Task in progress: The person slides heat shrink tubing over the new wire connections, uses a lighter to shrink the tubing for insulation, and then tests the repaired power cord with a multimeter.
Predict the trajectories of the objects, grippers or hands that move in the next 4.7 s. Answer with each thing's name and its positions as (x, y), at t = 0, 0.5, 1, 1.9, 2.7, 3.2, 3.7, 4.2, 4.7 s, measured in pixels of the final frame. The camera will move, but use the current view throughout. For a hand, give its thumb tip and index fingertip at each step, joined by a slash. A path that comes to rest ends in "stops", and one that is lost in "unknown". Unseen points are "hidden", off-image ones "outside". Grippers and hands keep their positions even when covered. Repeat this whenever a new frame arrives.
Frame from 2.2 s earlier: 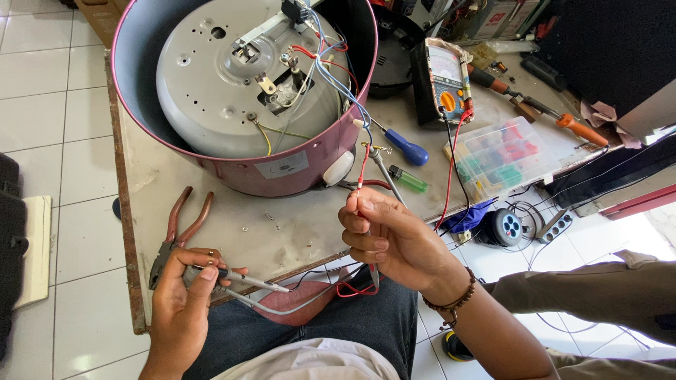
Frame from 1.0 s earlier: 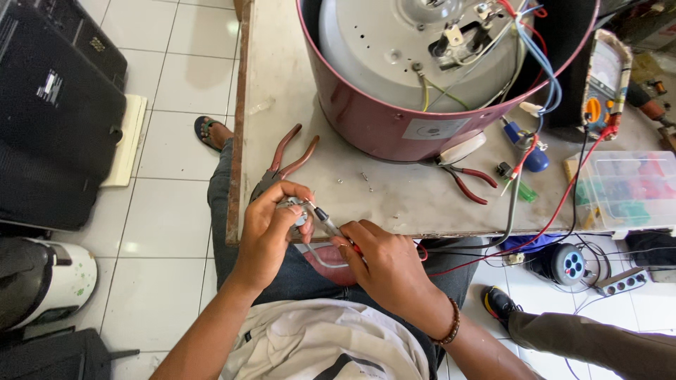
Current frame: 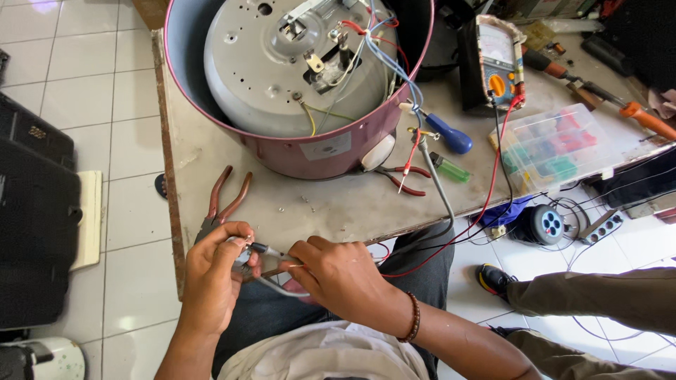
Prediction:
grey power plug with cord: (240, 253) (237, 252) (235, 251) (236, 248) (219, 241) stops
grey multimeter probe with black tip: (277, 253) (276, 253) (290, 248) (288, 244) (272, 243) (277, 244) (290, 246) stops
grey multimeter probe with red tip: (315, 268) (319, 265) (416, 226) (359, 240) (335, 244) (321, 246) (420, 224) (407, 247) (408, 247)
left hand: (245, 245)/(254, 243) (242, 241)/(249, 237) (238, 240)/(245, 235) (236, 237)/(245, 234) (240, 234)/(246, 231) (246, 230)/(250, 235) stops
right hand: (287, 273)/(297, 265) (294, 275)/(298, 250) (420, 216)/(391, 194) (342, 245)/(320, 231) (285, 262)/(295, 259) (305, 263)/(302, 246) (420, 209)/(393, 180) (397, 198)/(384, 205) (396, 198)/(383, 204)

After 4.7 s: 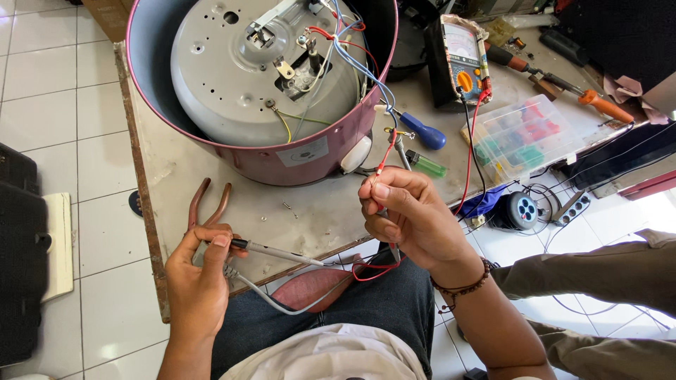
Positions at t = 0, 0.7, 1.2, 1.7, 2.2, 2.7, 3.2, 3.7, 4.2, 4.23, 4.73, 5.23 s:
grey power plug with cord: (204, 253) (217, 261) (246, 266) (245, 291) (263, 306) (266, 293) (293, 257) (288, 251) (238, 236) (237, 234) (222, 239) (227, 227)
grey multimeter probe with black tip: (276, 252) (289, 262) (293, 285) (286, 295) (296, 298) (307, 301) hidden hidden hidden hidden hidden (252, 239)
grey multimeter probe with red tip: (392, 243) (369, 226) (334, 253) (298, 280) (305, 277) (312, 274) (332, 246) (325, 241) (282, 218) (280, 217) (255, 222) (255, 216)
red wire with metal end: (387, 156) (375, 163) stops
left hand: (225, 238)/(230, 248) (246, 252)/(247, 260) (266, 269)/(276, 260) (276, 292)/(255, 271) (291, 318)/(249, 305) (293, 303)/(262, 285) (311, 264)/(287, 251) (262, 229)/(281, 230) (164, 247)/(224, 229) (166, 247)/(224, 232) (156, 252)/(203, 240) (173, 258)/(190, 229)
right hand: (377, 196)/(365, 203) (342, 239)/(324, 211) (296, 297)/(296, 304) (295, 285)/(291, 299) (295, 283)/(286, 276) (309, 296)/(295, 270) (314, 266)/(319, 244) (296, 266)/(312, 239) (248, 248)/(258, 222) (248, 248)/(256, 222) (225, 250)/(231, 225) (231, 243)/(233, 217)

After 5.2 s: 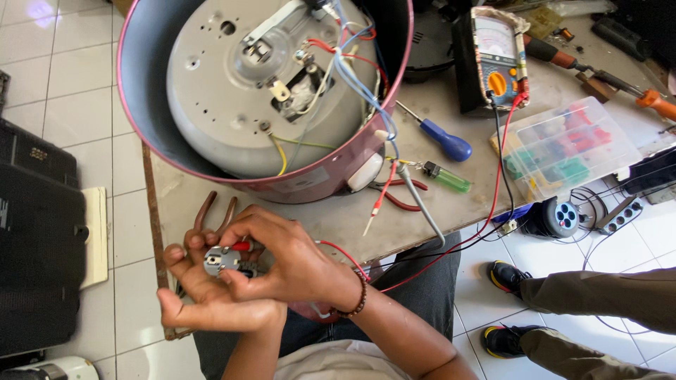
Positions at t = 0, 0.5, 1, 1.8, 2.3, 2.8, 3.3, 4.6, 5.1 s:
grey power plug with cord: (221, 261) (230, 264) (252, 273) (260, 296) (252, 291) (252, 294) (256, 292) (243, 276) (240, 278)
grey multimeter probe with red tip: (251, 247) (265, 248) (277, 248) (310, 295) (297, 288) (298, 291) (303, 290) (289, 315) (273, 280)
maroon rice cooker body: (264, 90) (264, 90) (264, 90) (252, 79) (250, 78) (247, 80) (251, 78) (264, 103) (264, 103)
left hand: (162, 298)/(183, 262) (195, 364)/(177, 321) (248, 364)/(199, 348) outside outside outside outside (242, 301)/(246, 260) (238, 297)/(259, 263)
right hand: (225, 277)/(227, 250) (239, 275)/(239, 249) (272, 266)/(264, 243) (266, 277)/(251, 266) (258, 273)/(242, 265) (259, 276)/(242, 268) (262, 274)/(245, 266) (263, 287)/(274, 270) (257, 287)/(266, 273)

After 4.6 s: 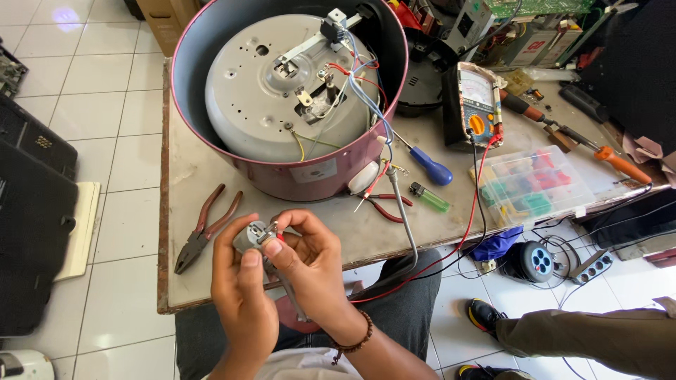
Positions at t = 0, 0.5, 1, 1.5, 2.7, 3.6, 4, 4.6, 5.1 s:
grey power plug with cord: (252, 236) (249, 239) (257, 252) (274, 264) (264, 228) (290, 226) (310, 220) (316, 214) (321, 203)
grey multimeter probe with black tip: hidden hidden hidden hidden (309, 249) (340, 257) (357, 238) (359, 234) hidden
grey multimeter probe with red tip: (287, 277) (277, 245) (289, 247) (301, 249) (347, 272) (377, 254) (376, 248) (370, 222) (357, 205)
left hand: (249, 256)/(255, 227) (246, 253)/(266, 231) (262, 253)/(277, 257) (299, 262)/(302, 256) (282, 231)/(294, 217) (322, 227)/(311, 236) (346, 214)/(334, 223) (350, 203)/(335, 212) (348, 187)/(337, 195)
right hand: (269, 247)/(279, 237) (264, 247)/(270, 240) (280, 244)/(290, 250) (320, 237)/(313, 231) (313, 267)/(322, 264) (396, 241)/(366, 240) (379, 228)/(360, 197) (370, 217)/(376, 199) (359, 209)/(370, 193)

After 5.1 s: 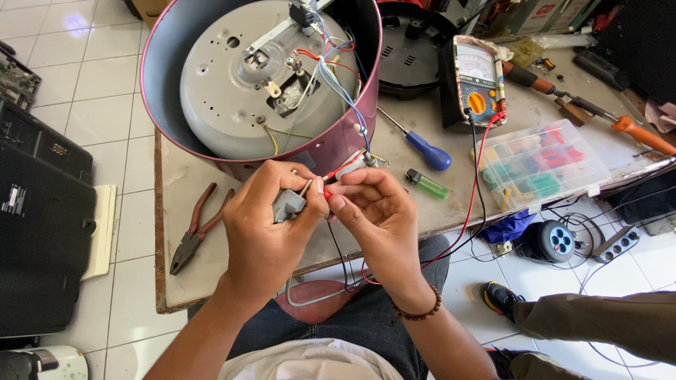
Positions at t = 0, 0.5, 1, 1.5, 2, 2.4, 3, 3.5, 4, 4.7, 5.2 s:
grey power plug with cord: (288, 205) (282, 205) (275, 205) (266, 203) (267, 205) (268, 207) (260, 204) (254, 206) stops
grey multimeter probe with red tip: (333, 203) (327, 200) (322, 229) (322, 226) (323, 226) (323, 229) (318, 230) stops
red wire with metal end: (342, 166) (340, 168) (329, 168) (326, 166) (326, 169) (327, 171) (321, 173) (316, 174) (312, 174) (313, 173) (317, 179)
left hand: (316, 186)/(304, 196) (313, 184)/(297, 197) (307, 183)/(292, 203) (298, 180)/(281, 198) (299, 182)/(285, 199) (300, 184)/(285, 202) (292, 183)/(277, 201) (286, 183)/(271, 205) (282, 182)/(265, 201) (284, 179)/(265, 199) (284, 182)/(270, 197)
right hand: (335, 206)/(346, 188) (329, 205)/(339, 197) (426, 23)/(401, 18) outside/(359, 9) outside/(369, 16) outside/(346, 4) outside/(351, 7) outside/(365, 18) outside/(344, 4) outside/(356, 10) (378, 7)/(363, 9)

